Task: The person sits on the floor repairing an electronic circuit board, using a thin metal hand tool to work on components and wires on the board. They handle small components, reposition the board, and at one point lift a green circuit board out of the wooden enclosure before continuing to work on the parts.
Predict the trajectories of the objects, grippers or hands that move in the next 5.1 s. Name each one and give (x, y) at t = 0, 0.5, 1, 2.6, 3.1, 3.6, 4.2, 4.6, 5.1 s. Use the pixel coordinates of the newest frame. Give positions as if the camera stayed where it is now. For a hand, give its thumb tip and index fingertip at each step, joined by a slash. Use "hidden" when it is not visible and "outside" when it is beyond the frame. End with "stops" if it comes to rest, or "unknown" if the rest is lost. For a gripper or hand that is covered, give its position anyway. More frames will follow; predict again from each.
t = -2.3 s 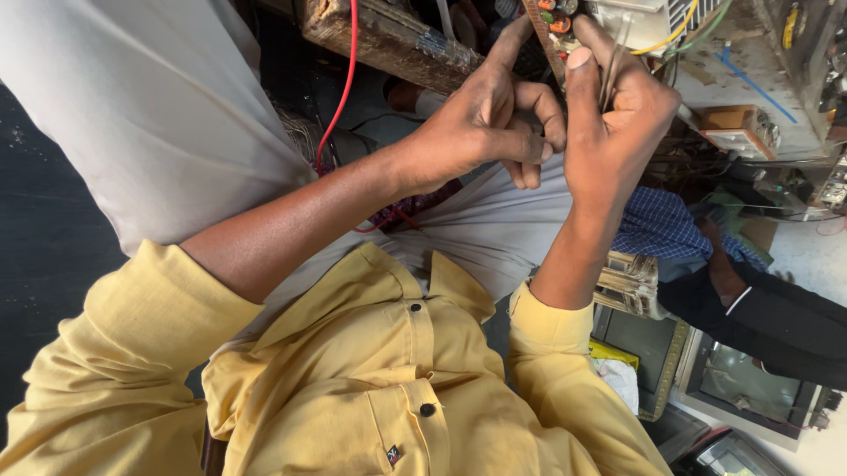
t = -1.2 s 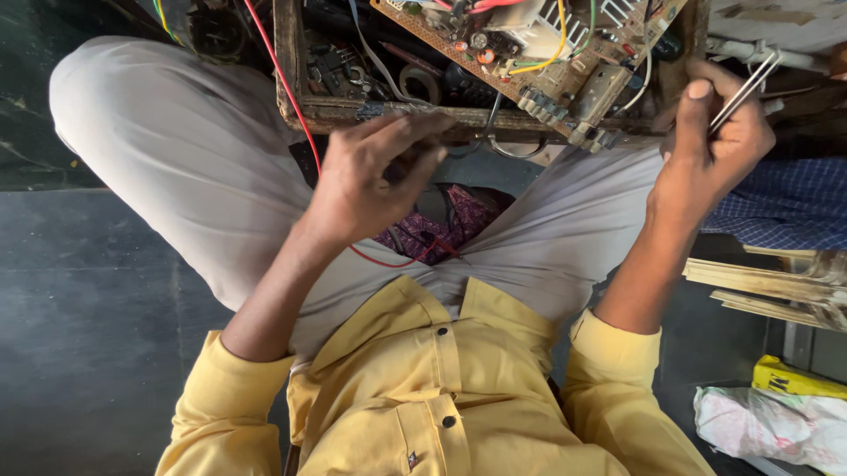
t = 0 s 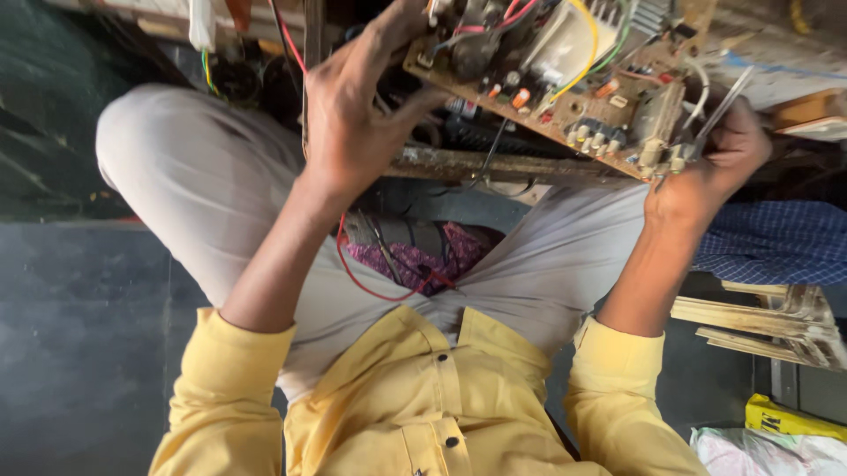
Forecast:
large brown and green circuit board: (569, 59) (590, 24) outside (649, 1) outside outside outside outside (669, 27)
metal tweezers: (721, 108) (733, 93) hidden outside (839, 70) (833, 69) (823, 73) (813, 81) (768, 109)
left hand: (445, 95)/(406, 10) (450, 78)/(434, 14) outside unknown
right hand: (677, 100)/(695, 84) (688, 82)/(707, 74) (818, 61)/(831, 77) (765, 63)/(793, 76) (761, 64)/(788, 73) (754, 64)/(784, 67) (745, 63)/(773, 72) (737, 75)/(764, 81) (746, 136)/(766, 154)

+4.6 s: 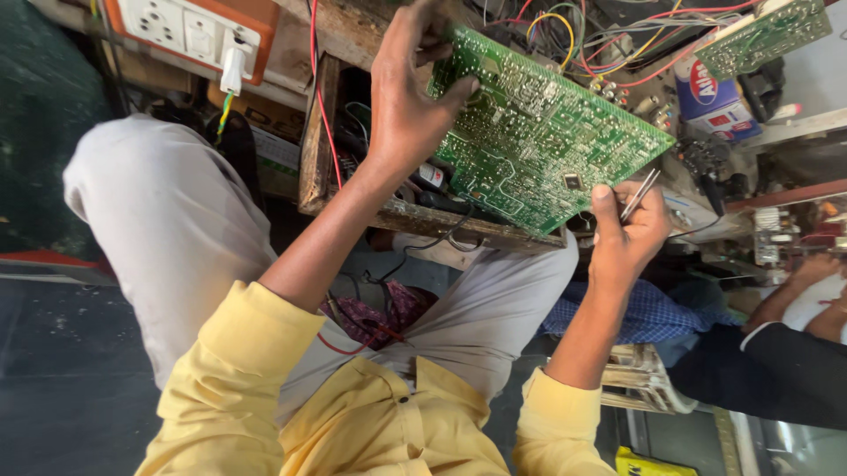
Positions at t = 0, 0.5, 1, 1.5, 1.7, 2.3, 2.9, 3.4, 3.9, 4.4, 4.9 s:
large brown and green circuit board: (543, 130) (579, 152) (541, 148) (503, 160) (489, 167) stops
metal tweezers: (639, 196) (617, 210) (597, 222) (581, 233) (573, 241) (599, 299) (485, 256) (504, 247) (486, 303) (486, 251) (484, 247)
left hand: (475, 81)/(445, 2) (479, 115)/(465, 66) (420, 127)/(408, 107) (403, 195)/(400, 176) (402, 201)/(398, 177) (411, 223)/(404, 210) (444, 244)/(432, 229) (451, 237)/(444, 234) (448, 232)/(443, 232) (447, 240)/(444, 227) (449, 242)/(445, 229)
right hand: (600, 187)/(614, 193) (610, 225)/(620, 238) (572, 210)/(597, 212) (537, 222)/(546, 211) (528, 232)/(540, 220) (586, 279)/(600, 278) (474, 236)/(488, 232) (473, 264)/(523, 240) (484, 265)/(494, 257) (480, 238)/(492, 232) (476, 233)/(488, 225)

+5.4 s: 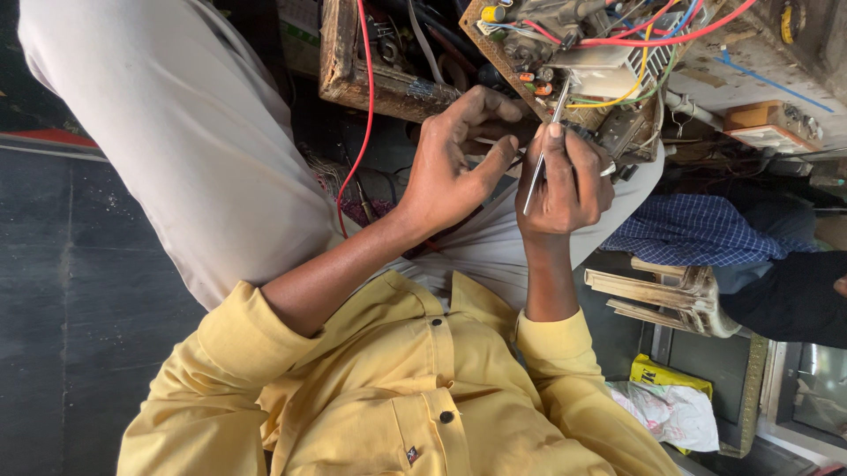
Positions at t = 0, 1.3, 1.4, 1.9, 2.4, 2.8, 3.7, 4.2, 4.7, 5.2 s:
metal tweezers: (545, 148) (609, 177) (608, 172) (621, 162) (579, 159) (573, 171) (584, 152) (584, 152) (584, 151) (536, 188)
small multi-pin IC chip: hidden (542, 136) (541, 134) (538, 118) (537, 118) (543, 120) (546, 132) (546, 133) (546, 135) (524, 143)
left hand: (510, 142)/(511, 118) (534, 148)/(555, 106) (537, 146)/(557, 109) (536, 131)/(532, 117) (536, 134)/(529, 114) (534, 136)/(534, 114) (543, 150)/(533, 127) (542, 154)/(534, 132) (542, 153)/(533, 133) (513, 143)/(528, 123)
right hand: (544, 126)/(552, 122) (594, 163)/(604, 155) (594, 161)/(602, 153) (629, 167)/(634, 145) (584, 177)/(596, 162) (541, 174)/(549, 157) (565, 147)/(580, 132) (567, 148)/(580, 133) (570, 152)/(584, 137) (545, 171)/(537, 167)

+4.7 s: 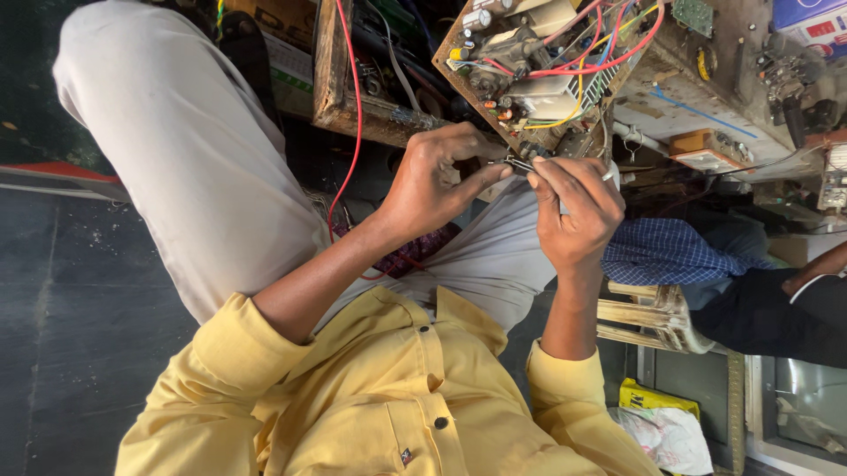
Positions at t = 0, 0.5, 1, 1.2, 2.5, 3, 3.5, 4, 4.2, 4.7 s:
metal tweezers: (543, 172) (505, 206) (518, 206) (518, 209) (502, 222) (504, 221) (498, 212) (507, 214) (522, 192) (506, 192)
small multi-pin IC chip: (508, 159) (490, 165) (484, 189) (483, 196) (473, 201) (472, 197) (468, 201) (471, 199) (469, 192) (471, 189)
left hand: (506, 174)/(497, 157) (481, 167)/(492, 148) (469, 184)/(487, 175) (469, 189)/(487, 182) (474, 188)/(475, 187) (472, 184)/(465, 188) (471, 186)/(468, 187) (459, 204)/(474, 191) (460, 195)/(469, 186) (459, 185)/(465, 179)
right hand: (531, 173)/(541, 160) (511, 191)/(504, 189) (497, 200)/(494, 197) (493, 204)/(491, 199) (484, 212)/(481, 208) (485, 209)/(481, 207) (475, 209)/(472, 209) (484, 203)/(482, 207) (513, 195)/(496, 184) (481, 199)/(488, 183)

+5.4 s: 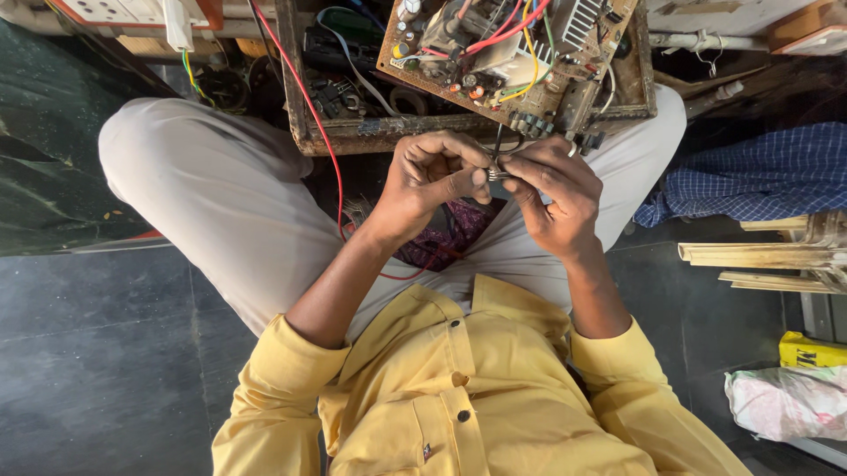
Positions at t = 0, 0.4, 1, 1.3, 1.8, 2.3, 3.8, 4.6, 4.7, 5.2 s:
right hand: (500, 177)/(506, 160) (503, 180)/(508, 165) (510, 176)/(513, 167) (514, 177)/(515, 171) (510, 182)/(516, 170) (513, 180)/(521, 170) (511, 171)/(514, 158) (512, 176)/(513, 166) (518, 177)/(513, 166) (518, 173)/(523, 159)

